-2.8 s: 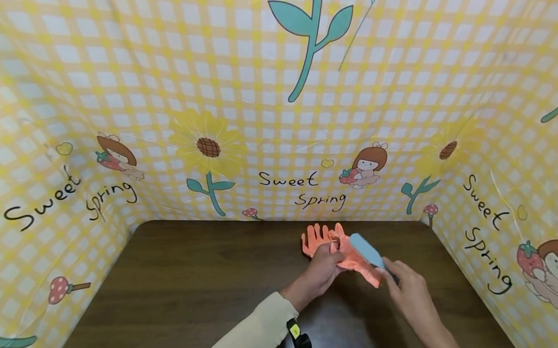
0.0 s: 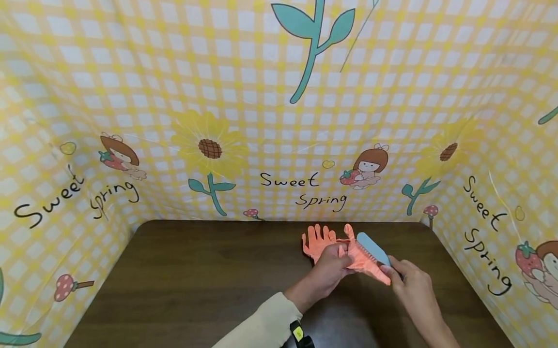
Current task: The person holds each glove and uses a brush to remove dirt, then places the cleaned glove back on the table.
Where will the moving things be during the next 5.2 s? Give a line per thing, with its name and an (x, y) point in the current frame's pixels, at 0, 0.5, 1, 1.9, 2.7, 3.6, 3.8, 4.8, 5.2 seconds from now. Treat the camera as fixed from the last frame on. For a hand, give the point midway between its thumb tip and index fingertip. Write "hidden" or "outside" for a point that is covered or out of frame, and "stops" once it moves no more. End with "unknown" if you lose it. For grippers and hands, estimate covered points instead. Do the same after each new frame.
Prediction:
light blue brush: (379, 255) (392, 248) (379, 257) (371, 258) (382, 251) (379, 253) (383, 251) (378, 250) (373, 258)

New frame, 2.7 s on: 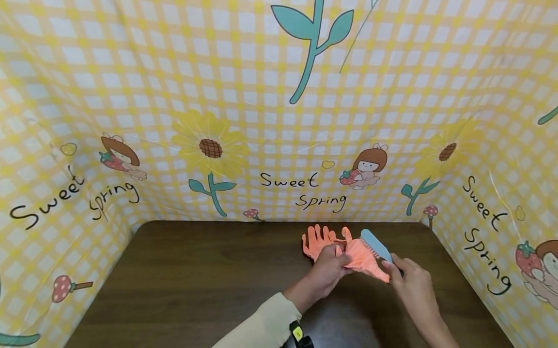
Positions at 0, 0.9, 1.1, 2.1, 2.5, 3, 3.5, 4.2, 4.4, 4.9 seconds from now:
orange work glove: (360, 257) (362, 258) (363, 258) (359, 256) (353, 254) (357, 256) (356, 254) (357, 258) (358, 259) (343, 249)
light blue brush: (382, 251) (379, 252) (382, 251) (377, 250) (373, 258) (376, 252) (369, 259) (377, 250) (381, 248) (393, 248)
left hand: (345, 248) (349, 250) (349, 251) (344, 250) (340, 247) (345, 251) (346, 248) (341, 256) (341, 253) (324, 238)
right hand: (376, 257) (374, 258) (377, 257) (371, 256) (366, 261) (370, 257) (365, 263) (372, 255) (376, 254) (387, 255)

